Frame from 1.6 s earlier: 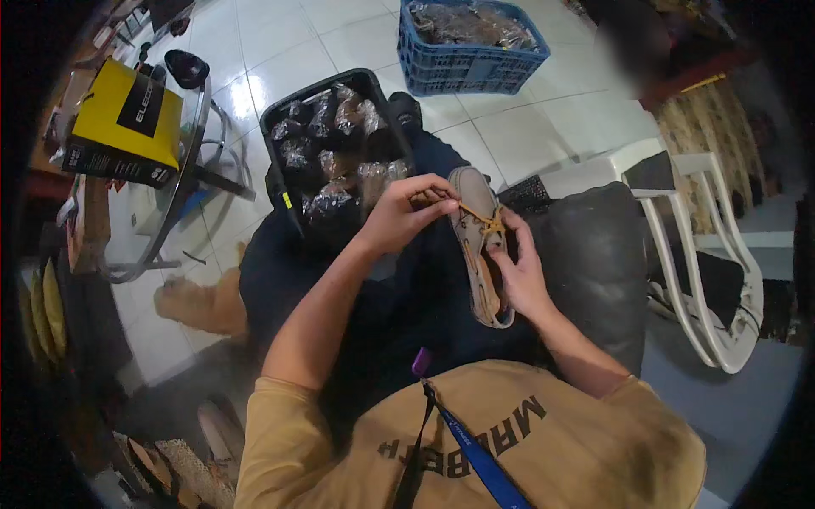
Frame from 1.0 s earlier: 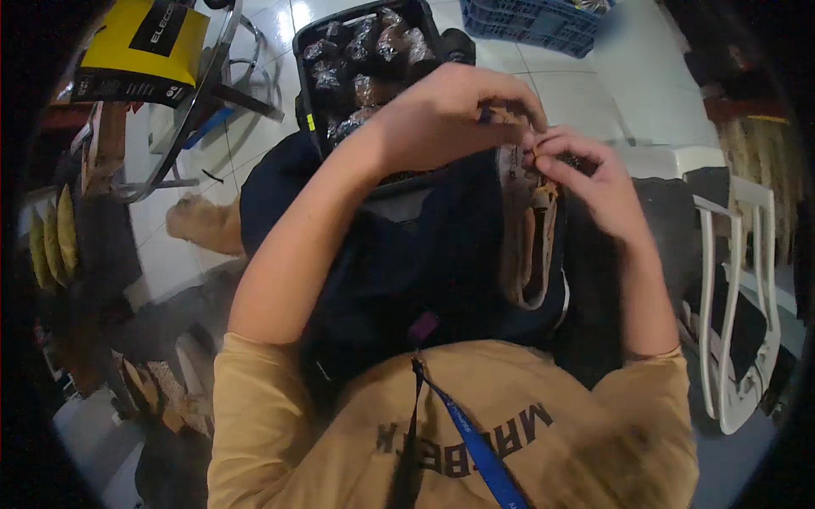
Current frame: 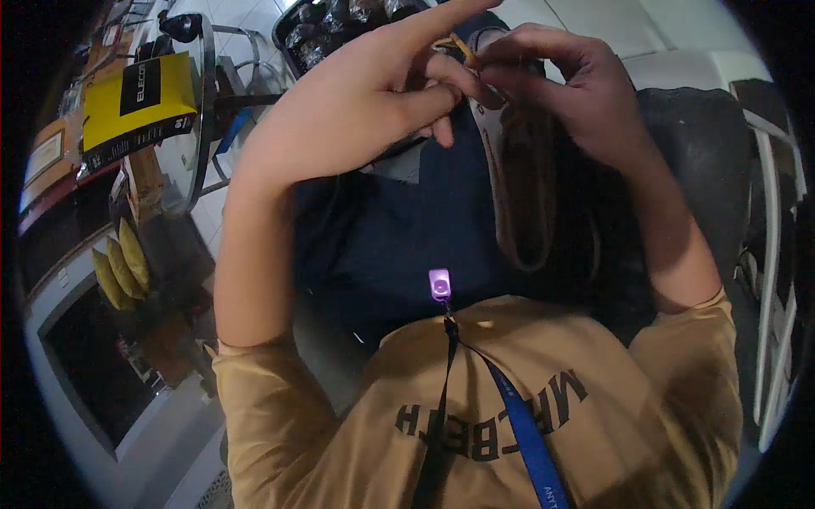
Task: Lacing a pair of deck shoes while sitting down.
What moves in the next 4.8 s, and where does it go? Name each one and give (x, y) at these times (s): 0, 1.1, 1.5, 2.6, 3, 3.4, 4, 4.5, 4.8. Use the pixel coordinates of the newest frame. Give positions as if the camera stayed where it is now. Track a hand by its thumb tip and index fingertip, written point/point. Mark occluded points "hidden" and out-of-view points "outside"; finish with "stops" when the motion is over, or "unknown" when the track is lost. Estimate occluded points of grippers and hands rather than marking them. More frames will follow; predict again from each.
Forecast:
left hand: (459, 95)/outside (502, 69)/(506, 50) (496, 70)/(504, 55) (502, 68)/(516, 57) (507, 73)/(511, 44) (507, 76)/(517, 55) (509, 80)/(516, 68) (511, 80)/(521, 65) (524, 86)/(529, 68)
right hand: (497, 81)/(483, 61) (536, 65)/outside (576, 84)/(560, 60) (540, 75)/(537, 54) (544, 82)/(544, 66) (542, 80)/(540, 66) (541, 102)/(535, 88) stops

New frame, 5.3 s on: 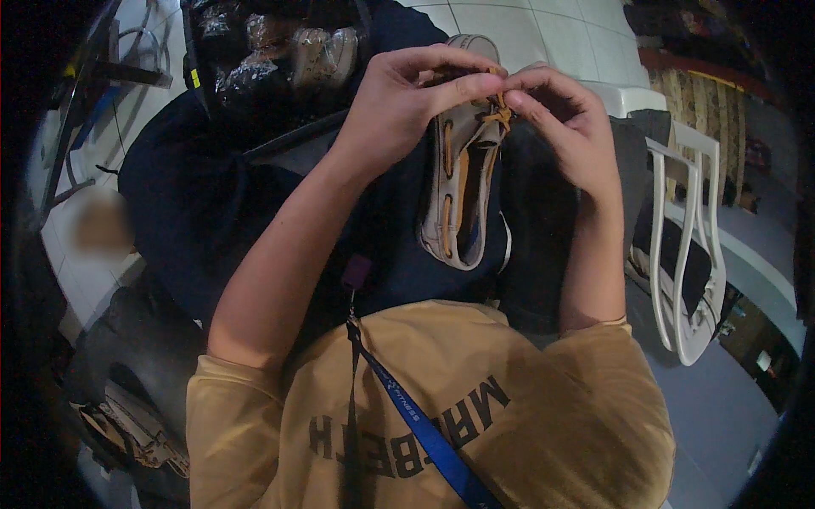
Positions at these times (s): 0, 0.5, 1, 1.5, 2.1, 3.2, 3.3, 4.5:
left hand: (493, 83)/(499, 72) (487, 94)/(495, 78) (485, 87)/(490, 74) (483, 83)/(489, 70) (483, 83)/(488, 69) (487, 95)/(490, 76) (488, 96)/(491, 76) (487, 105)/(466, 41)
right hand: (512, 96)/(504, 89) (513, 111)/(509, 101) (534, 98)/(534, 72) (569, 124)/(559, 104) (503, 106)/(504, 98) (502, 116)/(508, 111) (502, 115)/(508, 111) (506, 113)/(512, 99)

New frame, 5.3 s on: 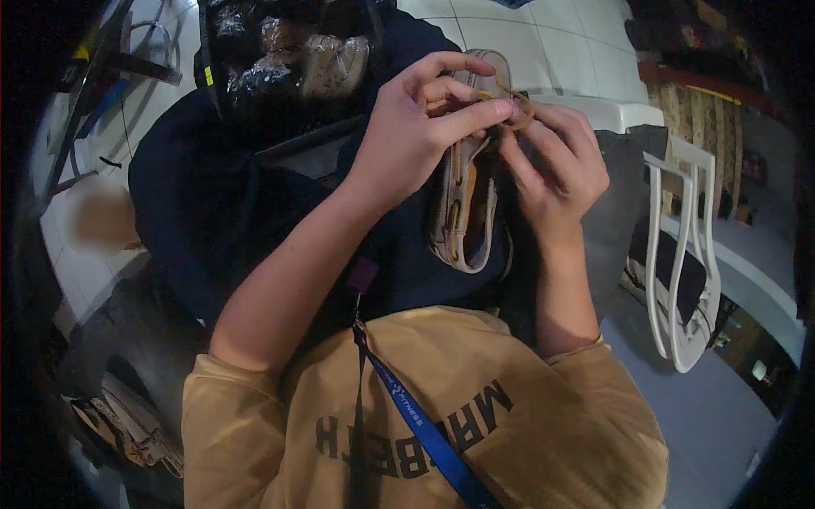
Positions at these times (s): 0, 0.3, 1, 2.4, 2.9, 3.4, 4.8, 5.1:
left hand: (497, 112)/(485, 67) (499, 124)/(492, 74) (484, 120)/(487, 72) (501, 121)/(500, 74) (500, 123)/(498, 70) (496, 121)/(499, 74) (492, 111)/(492, 74) (496, 114)/(500, 73)

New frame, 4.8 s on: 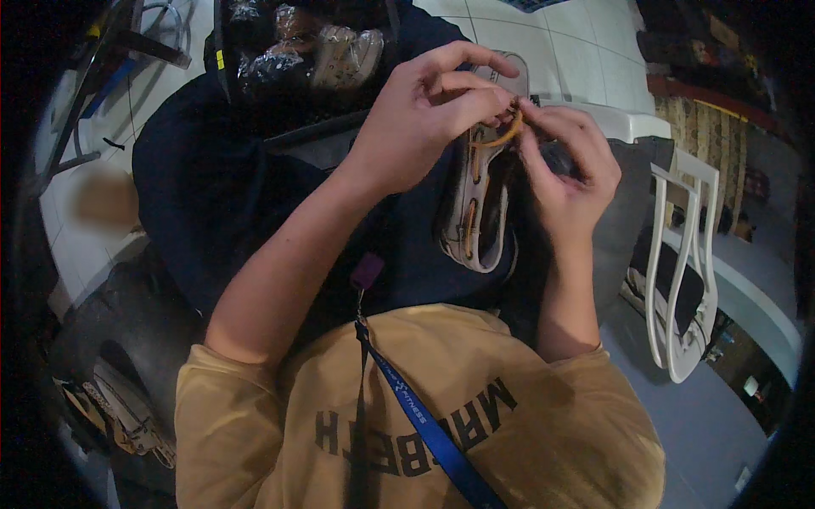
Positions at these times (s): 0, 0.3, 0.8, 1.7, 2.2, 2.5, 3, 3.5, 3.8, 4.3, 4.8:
left hand: (511, 113)/(512, 76) (514, 116)/(520, 76) (512, 115)/(509, 68) (505, 108)/(498, 75) (511, 118)/(468, 85) (511, 118)/(472, 85) (514, 129)/(501, 88) (506, 120)/(499, 73) (515, 123)/(511, 70) (515, 129)/(517, 98) (510, 125)/(520, 101)

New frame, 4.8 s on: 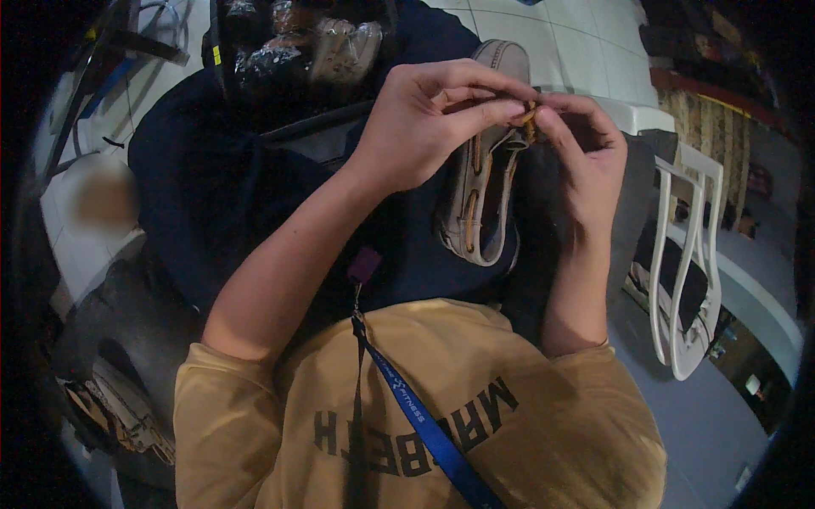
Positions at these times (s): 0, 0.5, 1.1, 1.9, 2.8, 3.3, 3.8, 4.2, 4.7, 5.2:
left hand: (511, 115)/(521, 91) (511, 122)/(516, 102) (512, 124)/(515, 110) (516, 121)/(520, 110) (517, 124)/(519, 108) (524, 137)/(530, 107) (521, 134)/(527, 105) (522, 139)/(531, 110) (495, 99)/(495, 76) (492, 138)/(521, 89)
right hand: (536, 116)/(539, 97) (535, 121)/(534, 102) (540, 123)/(544, 107) (540, 116)/(547, 103) (540, 119)/(555, 109) (542, 133)/(541, 118) (544, 136)/(538, 123) (543, 141)/(541, 124) (564, 104)/(555, 71) (476, 189)/(531, 120)

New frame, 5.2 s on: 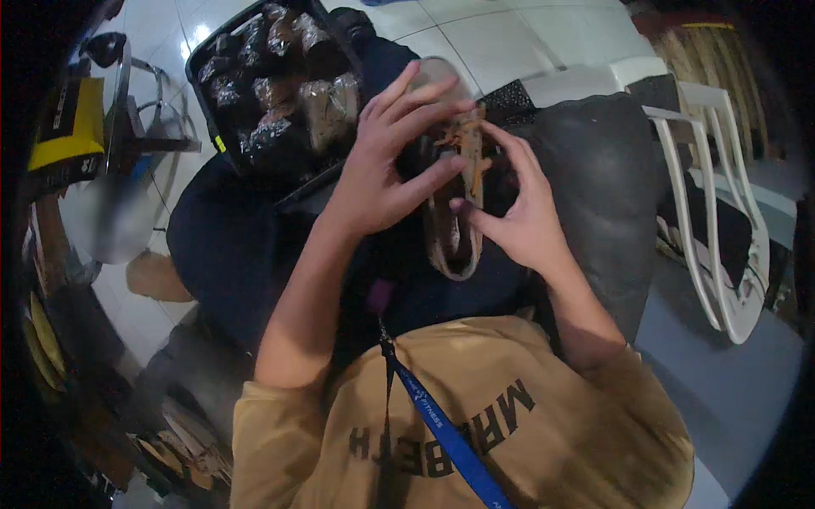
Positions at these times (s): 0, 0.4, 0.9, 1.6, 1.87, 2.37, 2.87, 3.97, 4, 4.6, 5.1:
beige deck shoe with orange laces: (453, 172) (455, 175) (455, 173) (416, 172) (413, 173) (427, 171) (437, 179) (429, 168) (430, 168) (419, 172) (424, 174)
left hand: (451, 155)/(458, 99) (406, 132)/(445, 113) (439, 141)/(446, 127) outside outside (398, 128)/(438, 77) (415, 145)/(456, 94) (343, 28)/(338, 12) (353, 23)/(350, 5) (391, 142)/(417, 85) (397, 121)/(400, 85)
right hand: (461, 205)/(492, 122) (490, 185)/(474, 122) (478, 146)/(473, 135) (443, 153)/(437, 143) (441, 157)/(438, 146) (448, 140)/(447, 126) (455, 131)/(451, 114) (448, 134)/(450, 135) (451, 134)/(451, 135) (456, 123)/(453, 113) (453, 125)/(449, 118)

